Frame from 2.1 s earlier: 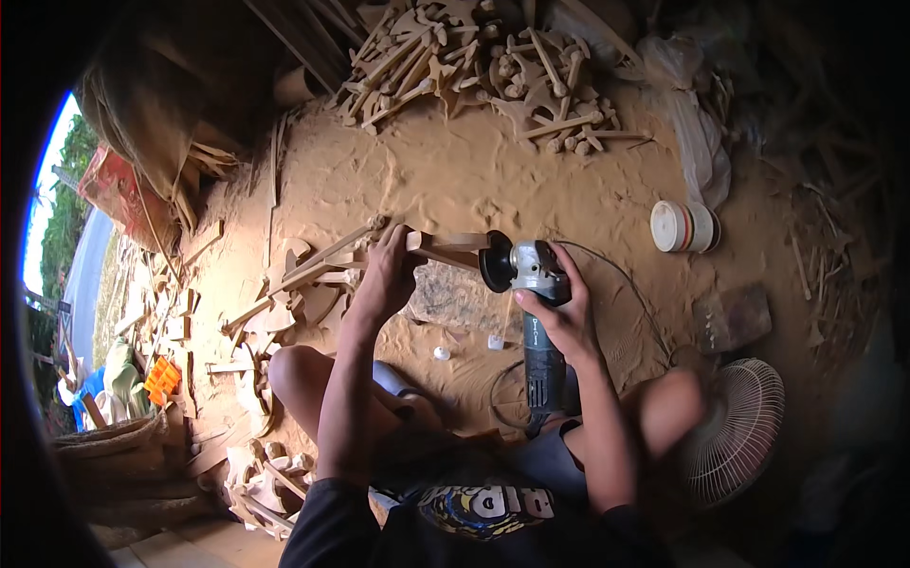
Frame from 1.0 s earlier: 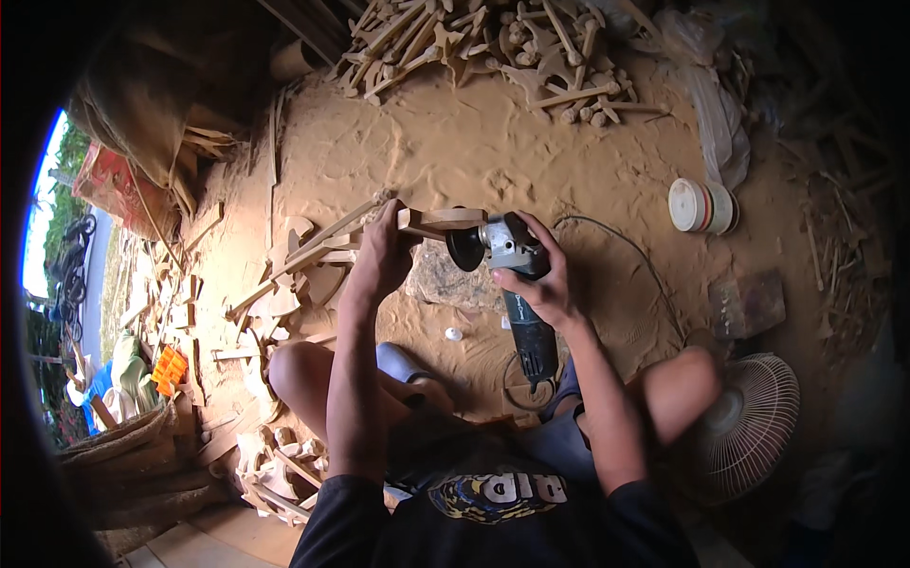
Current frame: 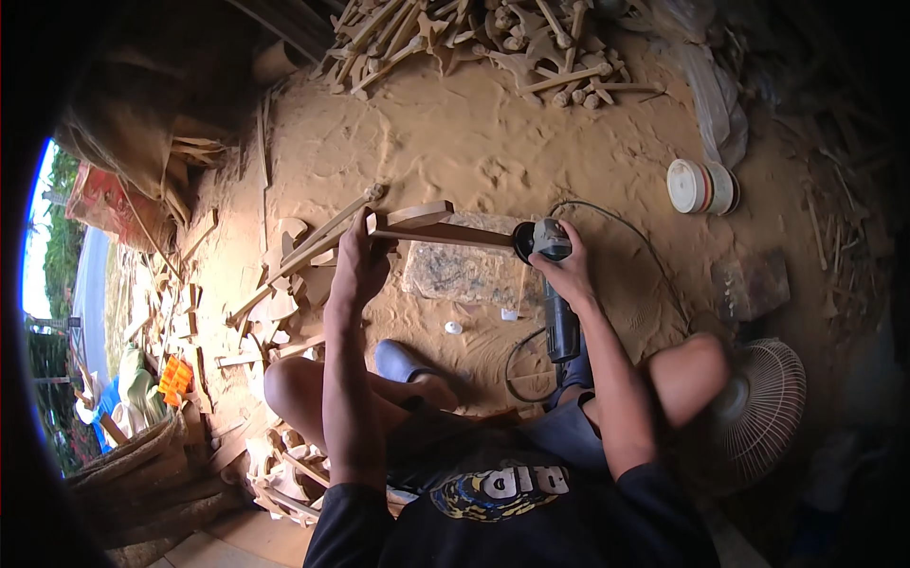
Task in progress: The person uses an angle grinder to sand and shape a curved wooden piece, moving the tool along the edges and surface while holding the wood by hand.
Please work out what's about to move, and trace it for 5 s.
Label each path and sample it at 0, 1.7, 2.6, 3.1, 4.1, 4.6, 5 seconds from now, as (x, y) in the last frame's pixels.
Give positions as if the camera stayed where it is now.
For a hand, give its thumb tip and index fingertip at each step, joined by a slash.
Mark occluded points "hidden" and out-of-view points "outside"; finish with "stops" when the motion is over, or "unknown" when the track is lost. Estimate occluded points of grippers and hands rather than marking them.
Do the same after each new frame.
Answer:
teal and silver angle grinder: (556, 280) (633, 268) (641, 272) (592, 304) (602, 309) (647, 306) (656, 298)
carved wooden axe: (424, 230) (450, 193) (441, 198) (443, 225) (440, 227) (440, 230) (471, 250)
left hand: (388, 237)/(382, 223) (466, 216)/(457, 170) (429, 206)/(435, 184) (447, 233)/(470, 216) (437, 230)/(460, 210) (406, 214)/(407, 208) (490, 229)/(480, 257)
right hand: (533, 256)/(556, 222) (613, 240)/(653, 201) (626, 245)/(668, 201) (561, 288)/(601, 216) (569, 291)/(610, 227) (632, 274)/(677, 225) (641, 273)/(684, 229)

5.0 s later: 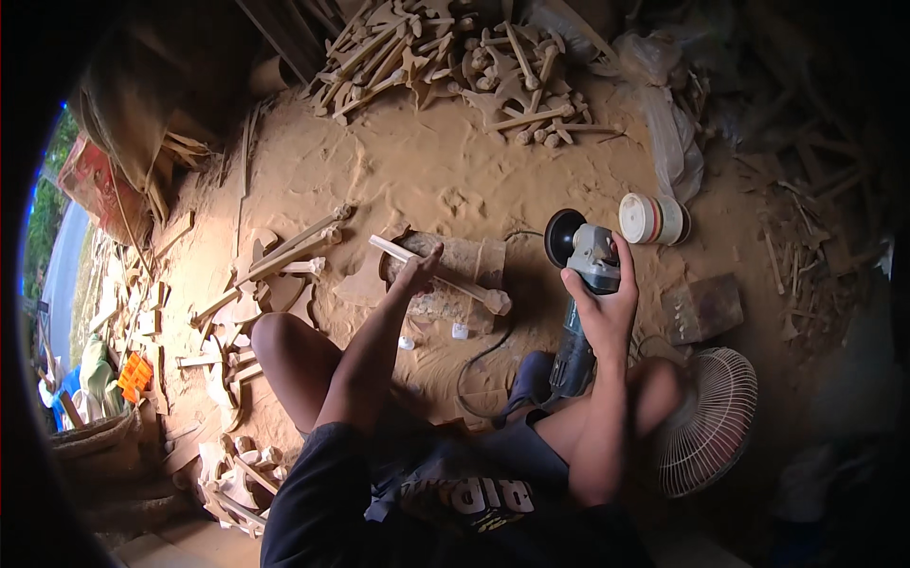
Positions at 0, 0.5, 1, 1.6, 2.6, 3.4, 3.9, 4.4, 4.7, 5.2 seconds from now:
teal and silver angle grinder: (586, 295) (543, 309) (482, 338) (480, 337) (488, 337) (478, 330) stops
carved wooden axe: (424, 267) (388, 227) (376, 246) (381, 243) (388, 245) (386, 239) (379, 240) (374, 244) (379, 242) (382, 241)
left hand: (442, 247)/(432, 275) (399, 214)/(389, 209) (395, 236)/(382, 237) (407, 235)/(398, 235) (415, 238)/(402, 233) (407, 235)/(399, 234) (400, 234)/(387, 232) (392, 238)/(381, 238) (397, 235)/(385, 234) (404, 236)/(392, 234)
right hand: (570, 272)/(612, 234) (526, 286)/(564, 250) (462, 327)/(489, 290) (463, 328)/(487, 293) (472, 326)/(500, 291) (461, 325)/(486, 284) stops

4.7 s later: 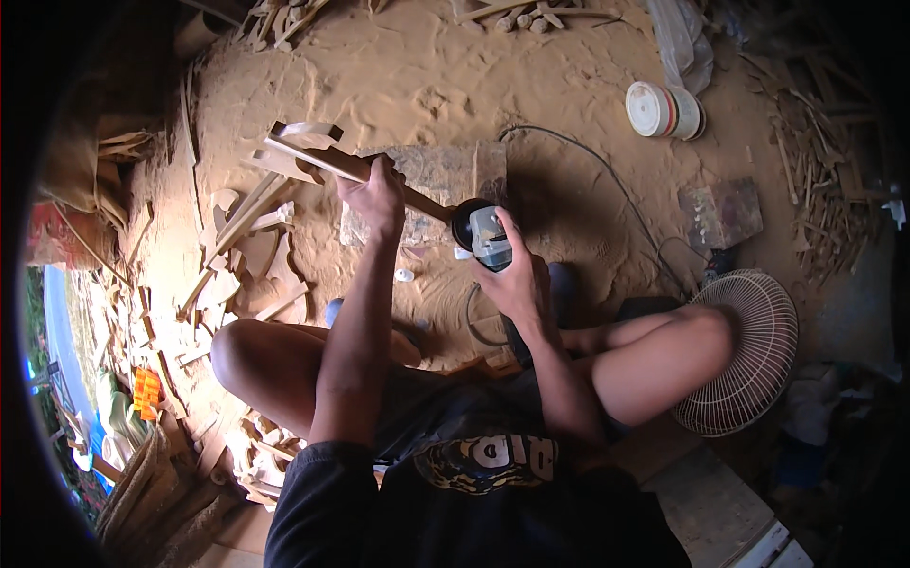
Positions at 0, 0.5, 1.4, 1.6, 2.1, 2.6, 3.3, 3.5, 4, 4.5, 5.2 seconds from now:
teal and silver angle grinder: (498, 264) (500, 263) (510, 264) (498, 270) (496, 274) (498, 271) (508, 264) (499, 271) (492, 268) (500, 280) (491, 288)
carved wooden axe: (358, 170) (361, 169) (349, 224) (354, 212) (353, 205) (351, 195) (352, 214) (350, 216) (350, 213) (354, 201) (356, 202)
left hand: (380, 157)/(364, 158) (388, 157)/(373, 157) (331, 197)/(339, 201) (341, 187)/(346, 193) (349, 179)/(351, 187) (361, 171)/(359, 183) (343, 198)/(351, 205) (341, 198)/(350, 204) (341, 196)/(349, 204) (341, 183)/(345, 202) (343, 181)/(346, 200)
right hand: (476, 256)/(502, 206) (478, 255)/(505, 205) (486, 258)/(516, 209) (472, 267)/(499, 213) (473, 270)/(498, 217) (474, 269)/(497, 213) (484, 257)/(511, 209) (477, 268)/(498, 219) (466, 263)/(490, 211) (475, 276)/(499, 226) (469, 283)/(489, 230)

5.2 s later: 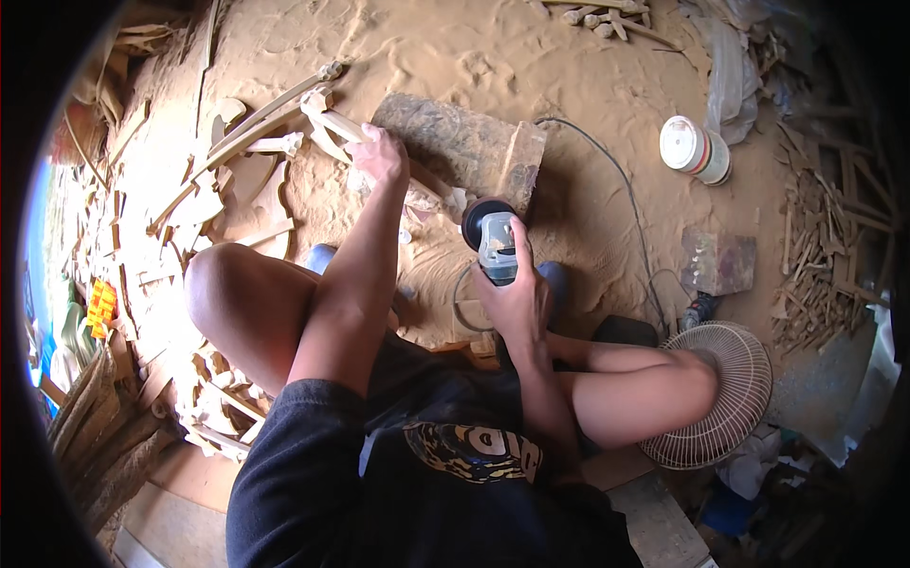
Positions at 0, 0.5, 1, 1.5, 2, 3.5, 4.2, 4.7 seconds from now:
teal and silver angle grinder: (503, 277) (538, 277) (547, 276) (533, 274) (505, 264) (507, 267) (518, 264) (517, 269)
carved wooden axe: (371, 148) (382, 132) (358, 150) (356, 152) (360, 153) (383, 115) (418, 106) (428, 108)
left hand: (366, 121)/(361, 143) (383, 108)/(385, 116) (353, 132)/(362, 137) (357, 135)/(370, 145) (361, 138)/(375, 146) (400, 109)/(398, 111) (441, 112)/(444, 121) (448, 116)/(448, 125)
right hand: (482, 266)/(518, 217) (516, 265)/(563, 225) (527, 260)/(581, 228) (511, 258)/(561, 220) (481, 258)/(521, 209) (485, 264)/(522, 214) (494, 252)/(535, 209) (492, 259)/(534, 216)

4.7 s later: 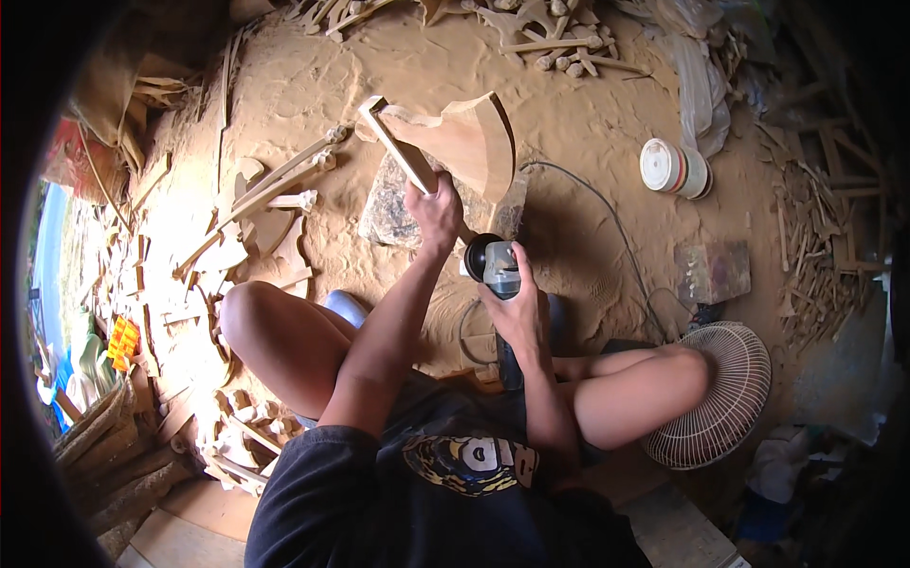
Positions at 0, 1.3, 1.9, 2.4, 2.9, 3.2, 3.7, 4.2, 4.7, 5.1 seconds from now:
carved wooden axe: (419, 163) (403, 184) (402, 191) (374, 194) (372, 204) (369, 201) (372, 198) (372, 203) (380, 198) (382, 198)
left hand: (436, 169)/(438, 177) (432, 181)/(432, 197) (432, 187)/(429, 198) (393, 182)/(396, 198) (374, 186)/(382, 195) (375, 186)/(383, 194) (384, 183)/(388, 195) (377, 187)/(380, 192) stops

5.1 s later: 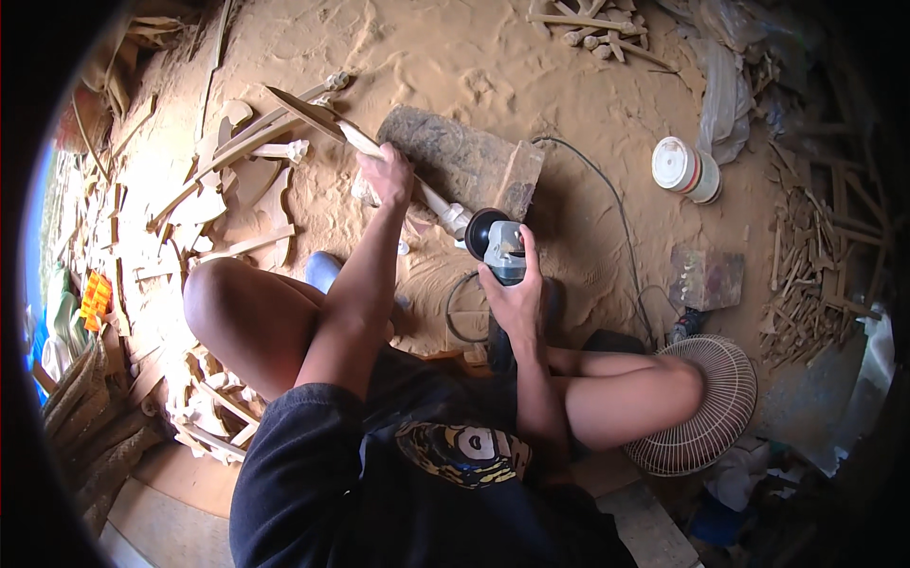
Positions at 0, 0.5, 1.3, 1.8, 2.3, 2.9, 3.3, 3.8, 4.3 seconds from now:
teal and silver angle grinder: (506, 278) (537, 284) (503, 289) (490, 287) (494, 286) (499, 285) (488, 288) (522, 276) (510, 291)
carved wooden axe: (381, 156) (401, 140) (369, 162) (370, 162) (369, 161) (357, 151) (356, 130) (360, 141) (355, 142)
left hand: (383, 143)/(377, 151) (409, 127)/(414, 131) (379, 148)/(377, 170) (385, 148)/(383, 167) (384, 147)/(381, 165) (379, 148)/(375, 162) (386, 137)/(381, 150) (382, 124)/(379, 127) (360, 129)/(353, 150)
right hand: (485, 270)/(523, 230) (521, 267)/(571, 237) (476, 277)/(522, 230) (462, 276)/(506, 222) (470, 272)/(512, 223) (473, 275)/(521, 226) (461, 281)/(499, 230) (511, 263)/(567, 229) (481, 282)/(546, 216)

